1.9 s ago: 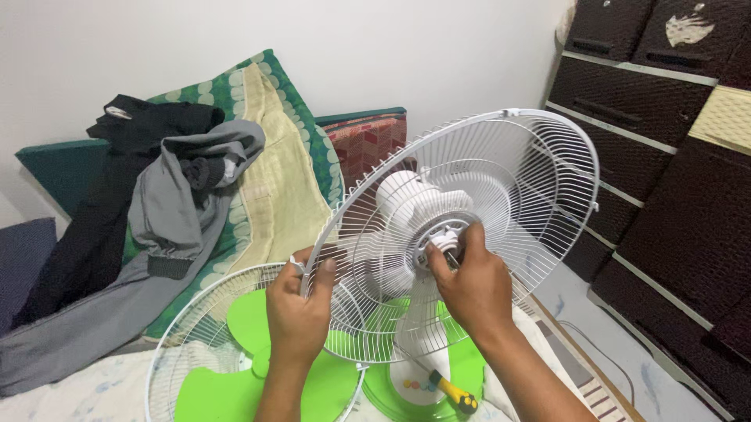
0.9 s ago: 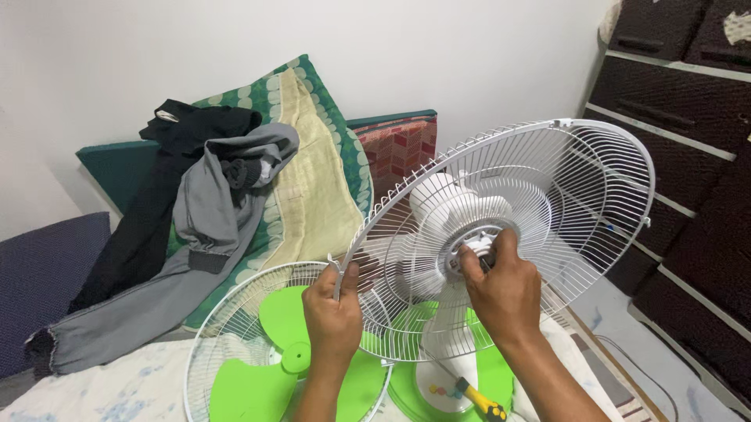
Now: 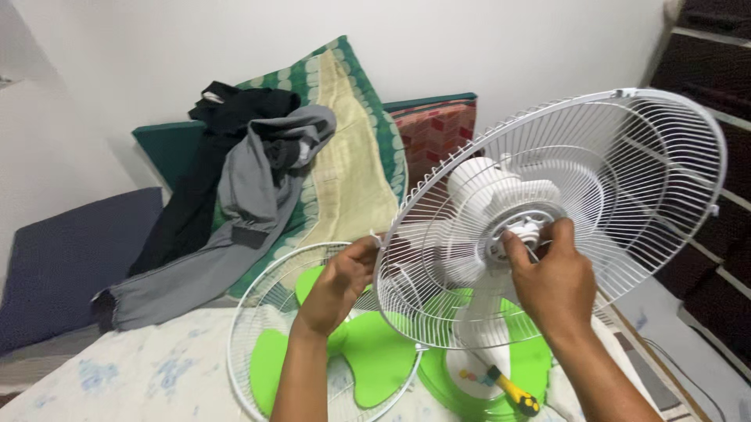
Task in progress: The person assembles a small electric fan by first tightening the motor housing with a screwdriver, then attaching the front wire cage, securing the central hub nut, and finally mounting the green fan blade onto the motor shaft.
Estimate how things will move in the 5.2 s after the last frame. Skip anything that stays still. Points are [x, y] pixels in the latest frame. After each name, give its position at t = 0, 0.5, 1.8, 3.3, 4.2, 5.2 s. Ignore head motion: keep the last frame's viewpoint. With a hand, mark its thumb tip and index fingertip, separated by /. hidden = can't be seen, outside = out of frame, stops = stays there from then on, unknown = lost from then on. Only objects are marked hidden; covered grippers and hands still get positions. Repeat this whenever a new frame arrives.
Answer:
green three-blade fan propeller: [329, 338] [322, 339] [189, 219] [510, 300] [543, 284] [588, 312]
left hand: [346, 266]/[384, 249] [334, 327]/[332, 301] [228, 229]/[153, 225] [492, 323]/[521, 306] [533, 323]/[540, 313] [541, 318]/[552, 271]
right hand: [505, 237]/[543, 240] [500, 240]/[539, 240] [524, 265]/[524, 254] [636, 312]/[654, 290] [566, 296]/[553, 274] [619, 302]/[588, 287]

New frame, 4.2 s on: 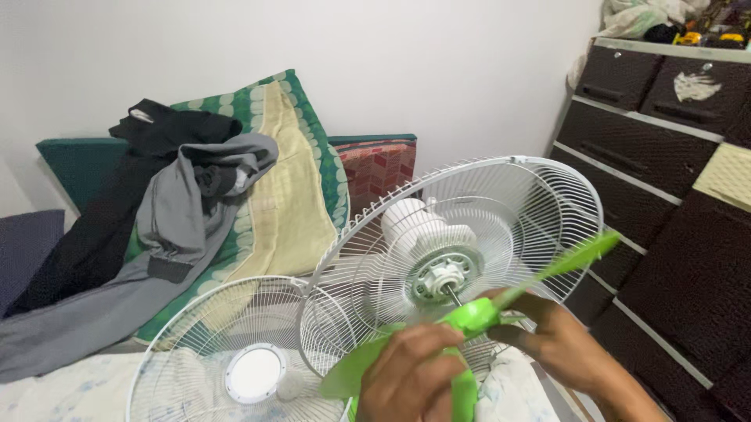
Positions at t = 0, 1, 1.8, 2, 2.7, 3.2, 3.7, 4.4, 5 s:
green three-blade fan propeller: [469, 319] [510, 344] [536, 337] [530, 327] [493, 316] [469, 312] [454, 307] stops
left hand: [456, 361]/[461, 351] [468, 353]/[478, 306] [485, 353]/[501, 309] [466, 346]/[482, 313] [406, 337]/[418, 315] [371, 329]/[382, 280] [309, 280]/[295, 245] [308, 276]/[303, 250] [310, 278]/[308, 255]
right hand: [491, 329]/[481, 307] [536, 334]/[512, 319] [572, 348]/[547, 319] [559, 342]/[544, 324] [504, 329]/[494, 312] [474, 322]/[463, 315] [459, 313]/[451, 300] [459, 309]/[452, 299] [464, 314]/[456, 302]

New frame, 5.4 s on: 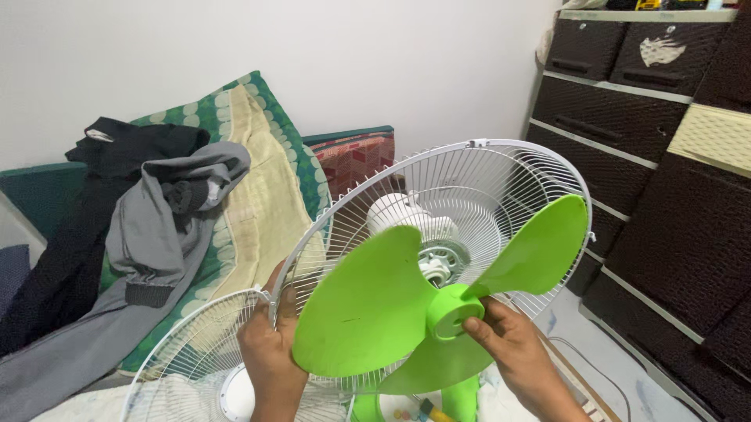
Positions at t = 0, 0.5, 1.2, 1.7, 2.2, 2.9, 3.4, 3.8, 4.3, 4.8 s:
green three-blade fan propeller: [454, 312] [475, 335] [495, 354] [494, 360] [490, 353] [491, 339] [470, 320] [490, 334] [493, 318] [475, 306]
left hand: [291, 289]/[283, 268] [298, 287]/[294, 258] [347, 328]/[325, 288] [476, 414]/[479, 364] [460, 391]/[467, 350] [446, 383]/[457, 340] [403, 357]/[407, 318] [408, 355]/[421, 322] [441, 331]/[457, 299] [408, 381]/[408, 336]
right hand: [466, 320]/[452, 306] [498, 347]/[489, 322] [530, 338]/[506, 331] [521, 374]/[506, 336] [517, 356]/[505, 325] [533, 349]/[515, 325] [489, 326]/[478, 295] [525, 317]/[505, 304] [530, 310]/[518, 286] [496, 313]/[490, 286]

